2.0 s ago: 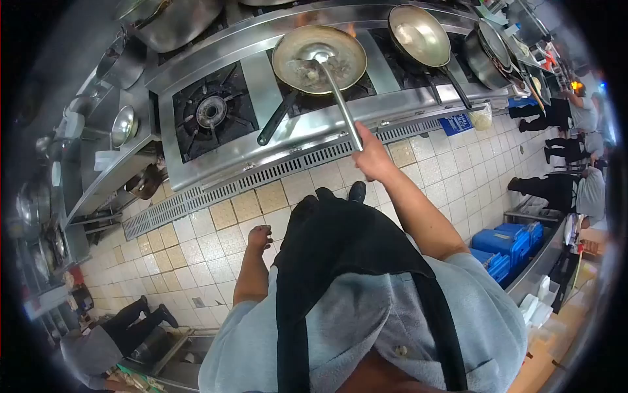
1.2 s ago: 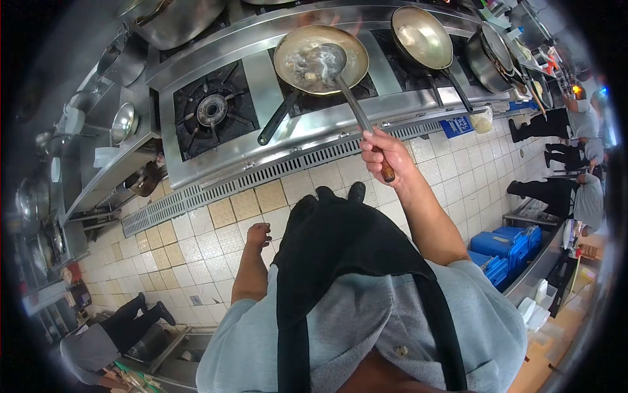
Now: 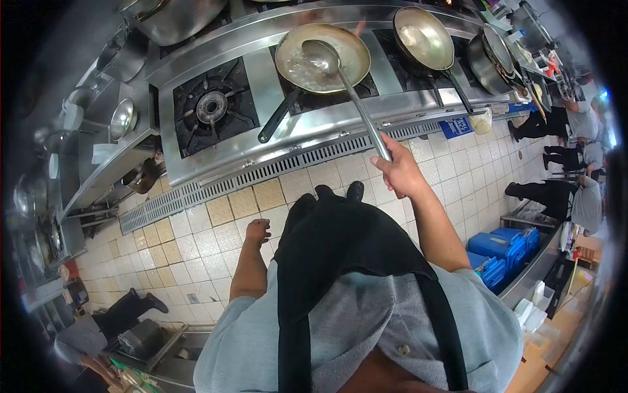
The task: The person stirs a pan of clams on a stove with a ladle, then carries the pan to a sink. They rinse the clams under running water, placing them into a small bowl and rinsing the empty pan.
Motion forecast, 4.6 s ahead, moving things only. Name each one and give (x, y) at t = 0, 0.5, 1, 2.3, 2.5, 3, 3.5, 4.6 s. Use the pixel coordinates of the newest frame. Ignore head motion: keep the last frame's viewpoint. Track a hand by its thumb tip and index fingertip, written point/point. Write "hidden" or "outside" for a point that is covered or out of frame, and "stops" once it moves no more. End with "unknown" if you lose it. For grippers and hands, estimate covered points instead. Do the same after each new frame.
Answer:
long steel ladle with wooden grip: (357, 102) (370, 91) (354, 99) (369, 96) (357, 99) (357, 103) (371, 93) (358, 111)
left hand: (268, 220)/(268, 221) (267, 226)/(267, 228) (268, 224)/(269, 226) (268, 224)/(268, 226) (268, 223)/(267, 225) (267, 224)/(267, 226) (292, 214)/(291, 214) (283, 248)/(283, 248)
right hand: (374, 160)/(377, 135) (372, 126)/(373, 112) (374, 129)/(372, 127) (378, 144)/(379, 121) (370, 148)/(370, 125) (380, 161)/(377, 135) (400, 146)/(393, 122) (396, 172)/(388, 143)

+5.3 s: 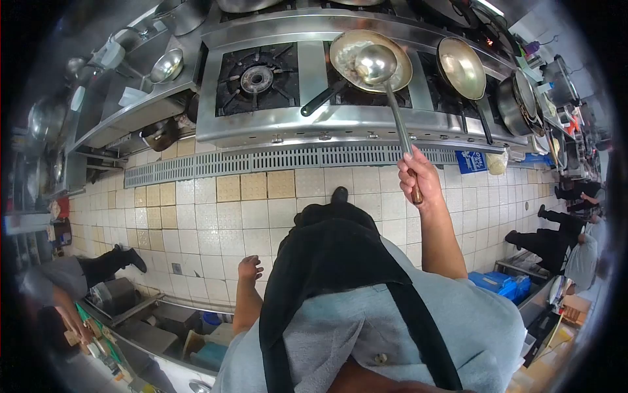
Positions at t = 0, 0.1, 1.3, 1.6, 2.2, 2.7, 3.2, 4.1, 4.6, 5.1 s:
long steel ladle with wooden grip: (395, 110) (404, 102) (407, 92) (395, 92) (401, 86) (398, 92) (390, 91) (408, 91) (397, 95) (407, 85)
left hand: (257, 257)/(256, 255) (261, 256)/(259, 254) (264, 198)/(264, 199) (266, 211)/(266, 212) (269, 220)/(268, 219) stops
right hand: (408, 154)/(406, 147) (412, 143)/(411, 139) (409, 137)/(409, 124) (406, 131)/(400, 123) (407, 132)/(409, 115) (408, 140)/(410, 120) (403, 140)/(404, 120) (411, 133)/(414, 117) (409, 137)/(406, 123) (414, 134)/(416, 115)

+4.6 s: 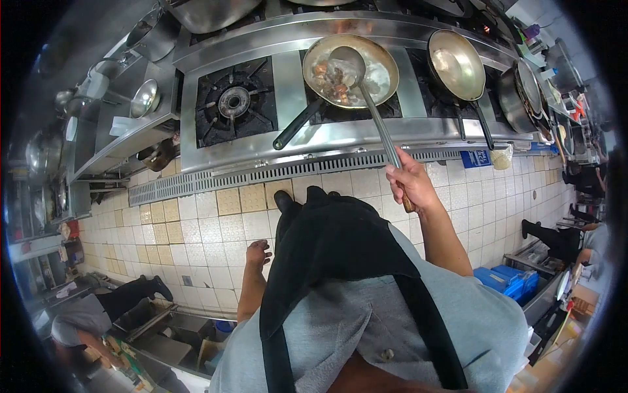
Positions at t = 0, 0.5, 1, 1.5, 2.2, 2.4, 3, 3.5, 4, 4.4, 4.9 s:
long steel ladle with wooden grip: (376, 116) (387, 103) (397, 101) (399, 100) (389, 105) (378, 104) (353, 117) (398, 126) (392, 135) (384, 115) (389, 94)
left hand: (266, 242)/(266, 240) (267, 243)/(266, 242) (266, 244)/(265, 242) (267, 243)/(266, 240) (250, 222)/(251, 220) (250, 240)/(250, 238) (249, 254)/(249, 251) (249, 233)/(250, 232) (277, 225)/(277, 223) (283, 243)/(282, 241) (288, 248)/(285, 245)
right hand: (389, 168)/(389, 147) (396, 162)/(400, 136) (400, 152)/(405, 129) (399, 152)/(406, 128) (384, 150)/(395, 130) (373, 146)/(383, 128) (367, 152)/(362, 144) (391, 192)/(405, 165) (424, 181)/(409, 166) (418, 143)/(397, 136) (420, 113)/(406, 114)

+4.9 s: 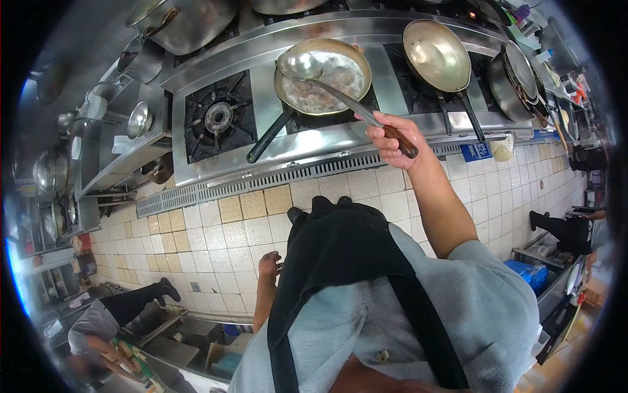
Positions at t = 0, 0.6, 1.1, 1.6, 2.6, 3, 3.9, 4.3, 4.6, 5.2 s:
long steel ladle with wooden grip: (345, 98) (369, 95) (388, 121) (373, 143) (192, 118) (138, 111) (312, 148) (352, 130) (347, 102) (332, 124)
left hand: (279, 253)/(277, 250) (278, 254)/(277, 252) (279, 249)/(277, 246) (278, 246)/(277, 245) (220, 261)/(223, 261) (214, 277)/(217, 276) (222, 214)/(224, 210) (247, 241)/(248, 239) (246, 245)/(246, 242) (249, 246)/(249, 244)
right hand: (381, 114)/(365, 116) (404, 114)/(389, 116) (418, 153)/(403, 144) (416, 182)/(394, 170) (205, 152)/(215, 132) (151, 148)/(155, 118) (344, 196)/(334, 178) (389, 166)/(381, 161) (361, 131)/(363, 119) (367, 169)/(359, 144)

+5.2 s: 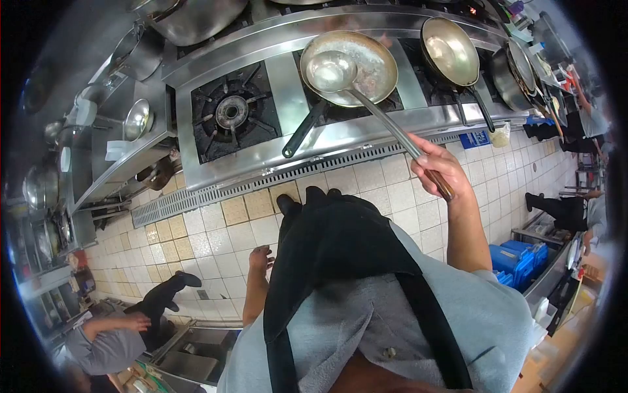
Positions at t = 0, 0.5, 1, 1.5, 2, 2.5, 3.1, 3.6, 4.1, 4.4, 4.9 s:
long steel ladle with wooden grip: (383, 117) (411, 124) (351, 112) (154, 98) (212, 80) (367, 114) (364, 132) (387, 105) (387, 111) (384, 129) (335, 95)
left hand: (269, 248)/(269, 246) (267, 232)/(267, 232) (250, 240)/(251, 239) (207, 252)/(211, 251) (216, 254)/(219, 255) (206, 213)/(208, 211) (249, 230)/(252, 226) (243, 224)/(244, 222) (244, 239)/(245, 236) (242, 224)/(244, 224) (234, 226)/(237, 226)
right hand: (422, 160)/(408, 136) (451, 185)/(440, 152) (385, 171)/(380, 140) (177, 147)/(180, 111) (227, 154)/(238, 117) (345, 183)/(375, 156) (399, 187)/(386, 165) (408, 142)/(400, 125) (422, 165)/(414, 141) (412, 196)/(411, 162) (347, 137)/(355, 116)

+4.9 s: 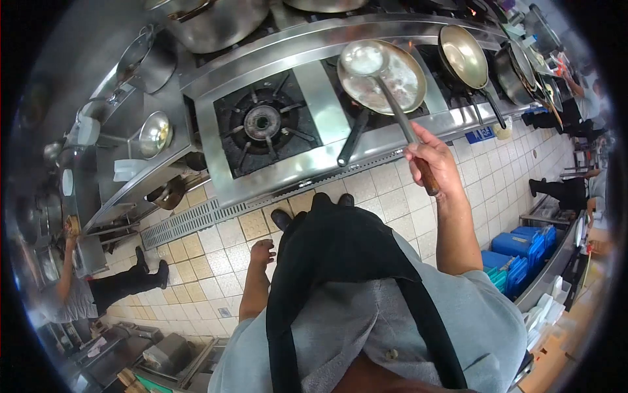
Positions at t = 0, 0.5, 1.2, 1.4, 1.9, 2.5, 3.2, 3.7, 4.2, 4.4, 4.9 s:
long steel ladle with wooden grip: (395, 106) (257, 112) (154, 135) (201, 114) (404, 123) (437, 123) (419, 122) (423, 124) (446, 109) (449, 117) (438, 125)
left hand: (269, 241)/(271, 241) (237, 258)/(237, 255) (236, 272)/(240, 272) (226, 261)/(230, 260) (231, 229)/(234, 226) (282, 239)/(282, 236) (282, 214)/(282, 213) (284, 239)/(283, 238) (285, 225)/(284, 225) stops
right hand: (414, 146)/(410, 126) (285, 155)/(286, 126) (194, 172)/(182, 143) (235, 178)/(234, 142) (388, 187)/(410, 163) (438, 181)/(448, 157) (418, 163)/(419, 141) (440, 166)/(432, 147) (445, 174)/(456, 142) (452, 180)/(456, 150) (457, 174)/(445, 155)

